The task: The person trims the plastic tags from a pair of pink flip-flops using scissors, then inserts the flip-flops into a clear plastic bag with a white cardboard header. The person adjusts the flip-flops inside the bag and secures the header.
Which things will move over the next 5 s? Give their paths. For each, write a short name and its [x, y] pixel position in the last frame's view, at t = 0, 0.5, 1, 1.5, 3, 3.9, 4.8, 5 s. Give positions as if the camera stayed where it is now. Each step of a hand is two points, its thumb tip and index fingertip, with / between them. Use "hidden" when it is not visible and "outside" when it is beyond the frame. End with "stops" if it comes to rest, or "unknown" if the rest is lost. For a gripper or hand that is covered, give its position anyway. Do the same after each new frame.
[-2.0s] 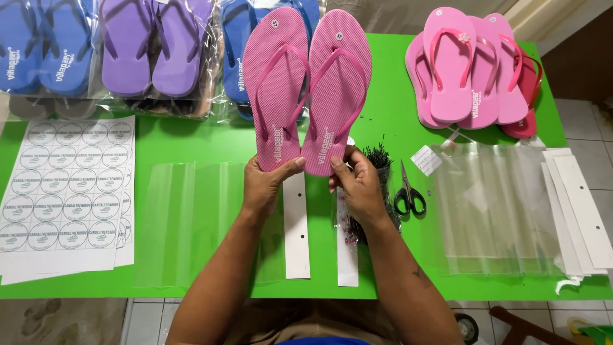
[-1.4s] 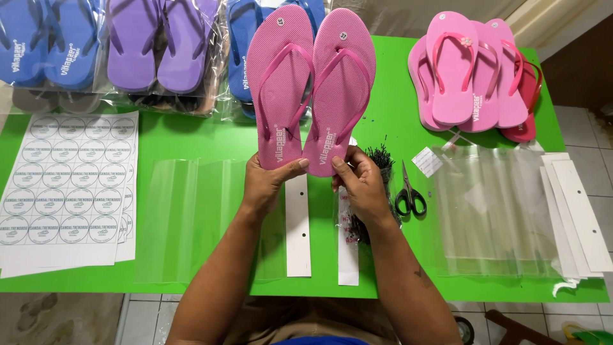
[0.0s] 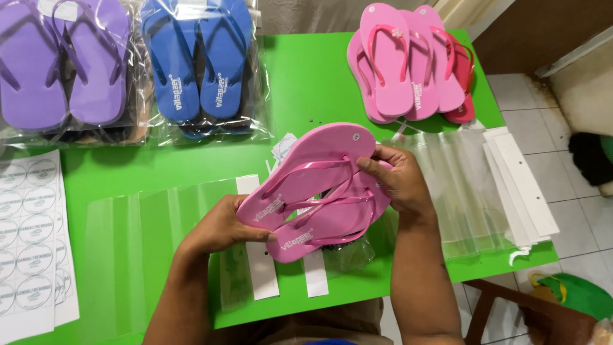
pair of pink flip-flops: [318, 194] [353, 136] [354, 135] [345, 153] [305, 206] [251, 247] [238, 250] [238, 247]
clear plastic bag with white header: [180, 251] [180, 251] [176, 252] [174, 256] [185, 238] [180, 226] [190, 216] [189, 213]
left hand: [275, 240]/[275, 221] [267, 211]/[241, 187] [248, 218]/[229, 189] [238, 223]/[241, 215] [255, 203]/[255, 165] [255, 227]/[259, 189] [202, 316]/[180, 294] [199, 306]/[187, 294]
right hand: [354, 156]/[352, 152] [402, 126]/[400, 122] [404, 126]/[402, 123] [396, 141]/[397, 134] [338, 191]/[343, 190] [308, 249]/[299, 268] [278, 304]/[279, 263] [276, 303]/[278, 263]

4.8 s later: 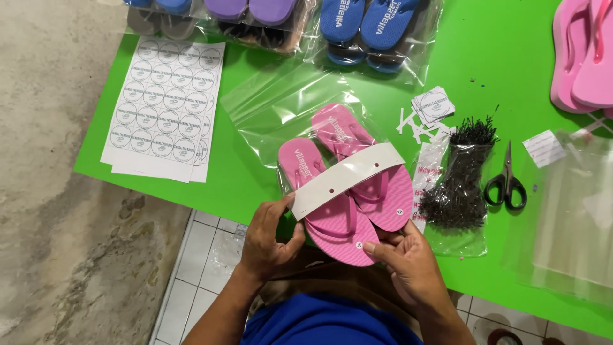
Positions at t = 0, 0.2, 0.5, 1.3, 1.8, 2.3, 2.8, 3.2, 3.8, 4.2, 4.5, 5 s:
pair of pink flip-flops: [345, 185] [345, 182] [344, 179] [339, 179] [334, 169] [331, 175] [333, 177] [338, 175] [337, 173] [335, 174] [330, 180] [331, 160]
clear plastic bag with white header: [308, 140] [309, 137] [308, 137] [308, 139] [325, 141] [320, 138] [321, 136] [317, 143] [317, 143] [313, 149] [307, 147] [330, 142]
left hand: [299, 225]/[290, 198] [298, 216]/[295, 201] [302, 223]/[296, 213] [359, 154]/[359, 160] [372, 179]/[372, 176] [280, 211]/[288, 185] [285, 210]/[280, 202] [295, 224]/[292, 218] [352, 184]/[356, 175] [367, 195]/[369, 186] [361, 172]/[362, 170] [376, 194]/[378, 185]
right hand: [366, 248]/[377, 213] [363, 246]/[375, 213] [357, 243]/[371, 212] [377, 218]/[368, 221] [374, 205]/[364, 204] [386, 198]/[365, 206] [344, 239]/[355, 215] [349, 234]/[365, 212] [372, 220]/[374, 209] [375, 209]/[370, 223] [362, 214]/[358, 239] [365, 211]/[356, 229]

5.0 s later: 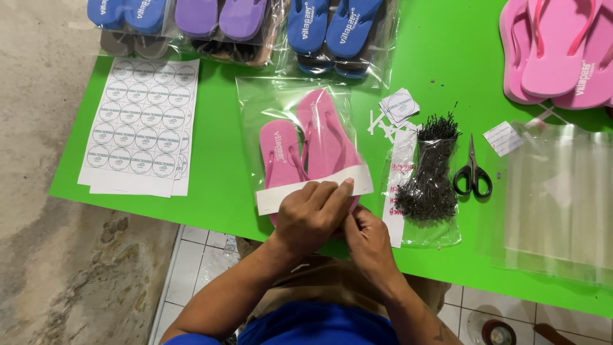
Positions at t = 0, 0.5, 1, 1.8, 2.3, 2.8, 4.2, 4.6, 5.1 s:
pair of pink flip-flops: [307, 162] [318, 166] [317, 165] [322, 168] [314, 164] [317, 161] [302, 167] [295, 169] [297, 161]
clear plastic bag with white header: [302, 144] [306, 140] [305, 137] [307, 140] [293, 143] [297, 146] [293, 153] [289, 159] [300, 169]
left hand: [350, 190]/[351, 181] [267, 211]/[272, 189] [271, 209]/[273, 196] [284, 217]/[281, 212] [325, 202]/[320, 174] [339, 184]/[364, 157] [350, 189]/[350, 182] [279, 234]/[274, 209] [305, 255]/[304, 236]
right hand: [343, 209]/[337, 228] [360, 196]/[350, 196] [358, 191]/[345, 193] [335, 206]/[349, 184] [331, 207]/[347, 183] [338, 203]/[340, 184] [349, 197]/[349, 204] [316, 255]/[345, 226] [323, 230]/[324, 213]

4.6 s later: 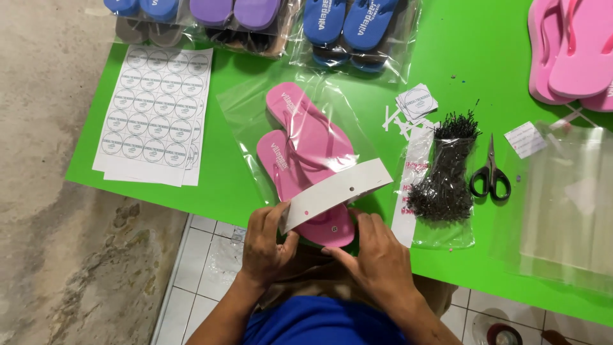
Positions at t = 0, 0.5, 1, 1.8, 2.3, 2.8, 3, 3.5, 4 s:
pair of pink flip-flops: [307, 164] [311, 155] [313, 157] [320, 153] [324, 151] [318, 149] [316, 148] [314, 148] [312, 151]
clear plastic bag with white header: [302, 153] [313, 164] [317, 171] [326, 165] [328, 162] [323, 160] [322, 160] [322, 159] [320, 164]
left hand: [289, 228]/[285, 203] [315, 250]/[315, 232] [332, 269]/[328, 247] [281, 113]/[263, 111] [292, 121]/[279, 95] [258, 98]/[251, 96] [249, 97]/[250, 102] [250, 96]/[243, 104] [240, 105]/[237, 110]
right hand: [325, 251]/[356, 224] [333, 227]/[335, 210] [367, 192]/[365, 199] [359, 182]/[366, 176] [354, 181]/[373, 160] [352, 204]/[362, 176] [347, 207]/[360, 179] [325, 214]/[325, 195] [340, 235]/[334, 208]

